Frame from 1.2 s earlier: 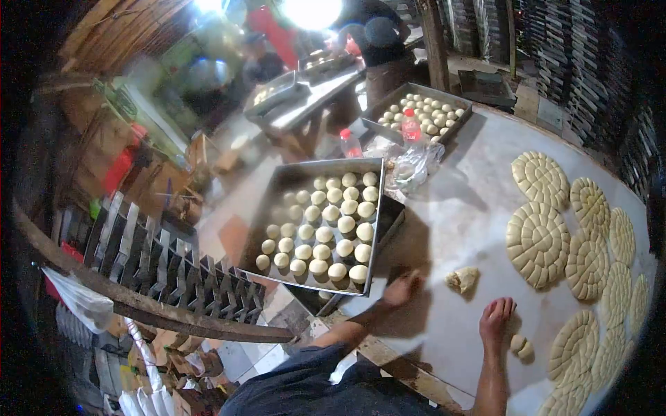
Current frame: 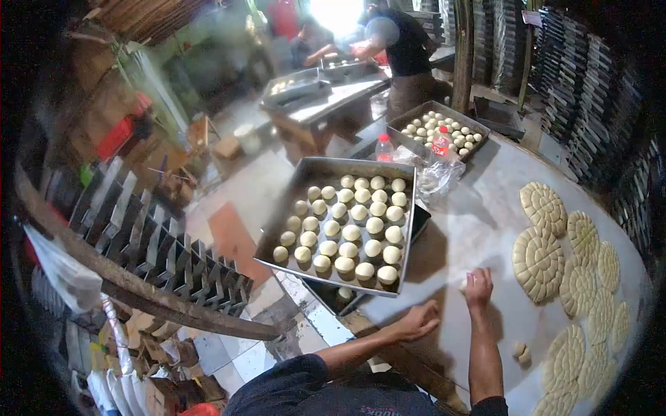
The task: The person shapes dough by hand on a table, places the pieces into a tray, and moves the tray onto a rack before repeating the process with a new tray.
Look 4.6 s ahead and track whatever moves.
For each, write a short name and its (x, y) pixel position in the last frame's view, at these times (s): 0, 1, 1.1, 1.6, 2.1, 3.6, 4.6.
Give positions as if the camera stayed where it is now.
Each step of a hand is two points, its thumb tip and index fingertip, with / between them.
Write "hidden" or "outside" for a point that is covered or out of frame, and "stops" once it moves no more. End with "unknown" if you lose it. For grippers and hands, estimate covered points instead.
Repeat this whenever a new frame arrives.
small round dough ball: hidden hidden hidden (492, 302) (333, 187) hidden hidden
left hand: (433, 321)/(432, 314) (436, 297)/(438, 290) (447, 305)/(453, 296) (329, 205)/(340, 194) (314, 182)/(315, 179) (362, 356)/(367, 336) (217, 404)/(214, 404)
right hand: (468, 274)/(471, 273) (499, 325)/(502, 324) (492, 321)/(494, 321) (494, 291)/(489, 292) (329, 185)/(330, 175) (506, 352)/(523, 348) (112, 227)/(112, 216)

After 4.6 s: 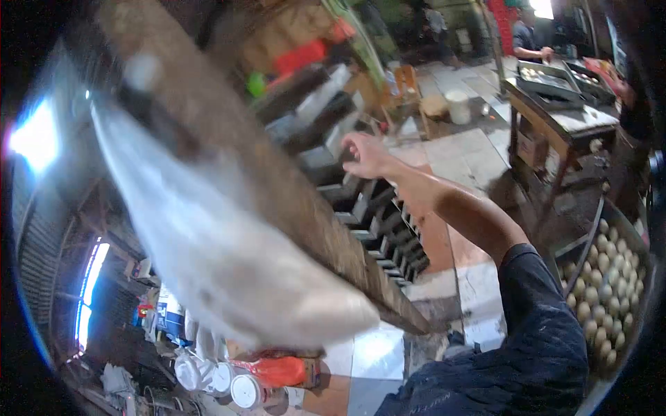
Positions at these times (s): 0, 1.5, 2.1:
empty metal baking tray: (307, 112) (548, 143) (635, 301)
left hand: (336, 394)/(331, 390) (355, 415)/(354, 415) (406, 359)/(403, 356)
right hand: (346, 159)/(348, 141) (642, 169)/(627, 150) unknown

